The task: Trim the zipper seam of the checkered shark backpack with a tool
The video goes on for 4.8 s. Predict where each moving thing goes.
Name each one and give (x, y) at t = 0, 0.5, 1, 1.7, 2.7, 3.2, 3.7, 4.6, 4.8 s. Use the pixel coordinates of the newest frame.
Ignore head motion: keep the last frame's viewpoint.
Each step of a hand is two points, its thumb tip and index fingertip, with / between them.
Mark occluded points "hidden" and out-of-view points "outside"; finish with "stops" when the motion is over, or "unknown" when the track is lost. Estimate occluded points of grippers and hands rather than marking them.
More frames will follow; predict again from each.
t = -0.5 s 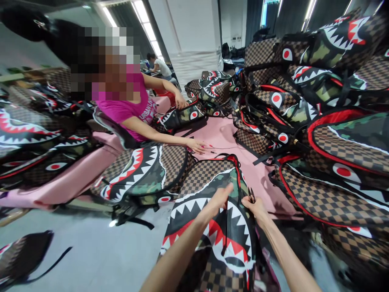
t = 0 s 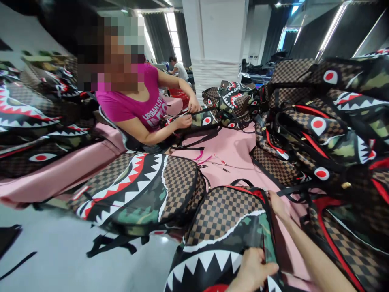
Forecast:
checkered shark backpack: (225, 251) (227, 264) (230, 280) outside outside outside outside outside outside
white pen with black tip: (222, 161) (219, 163) outside outside outside outside outside outside outside
right hand: (268, 195)/(267, 191) (220, 166)/(223, 167) (306, 274)/(303, 271) (299, 291)/outside (292, 288)/(286, 290) (293, 289)/(287, 291) stops

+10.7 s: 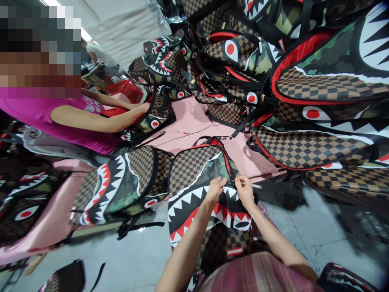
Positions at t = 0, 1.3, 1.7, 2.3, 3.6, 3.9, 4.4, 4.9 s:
checkered shark backpack: (207, 199) hidden (203, 185) (201, 194) (200, 213) (201, 207) (200, 208) (206, 207)
black thread snips: hidden hidden hidden hidden (237, 232) (236, 232) (237, 233) (243, 160)
white pen with black tip: (250, 184) (185, 125) (191, 122) stops
right hand: (236, 179)/(236, 183) (192, 131)/(195, 131) (209, 121)/(209, 121) (225, 138)/(223, 135) (235, 225)/(233, 219) (241, 223)/(233, 222) (238, 227)/(234, 228) (245, 163)/(245, 153)

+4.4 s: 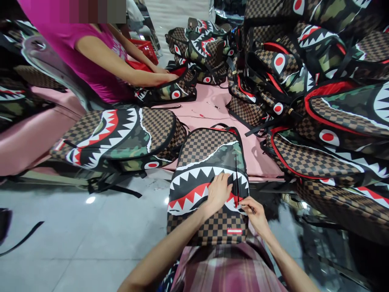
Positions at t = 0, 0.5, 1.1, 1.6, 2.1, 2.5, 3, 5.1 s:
checkered shark backpack: (208, 183) (212, 185) (217, 189) (214, 187) (213, 185) (215, 186) (217, 186) hidden
black thread snips: (246, 208) (254, 157) (258, 155) stops
left hand: (229, 187)/(230, 179) (229, 174)/(227, 161) (235, 185)/(237, 170) (237, 189)/(241, 173) (239, 184)/(238, 172) (248, 212)/(254, 202) (192, 149)/(191, 148) unknown
right hand: (242, 207)/(238, 208) (254, 160)/(255, 152) unknown

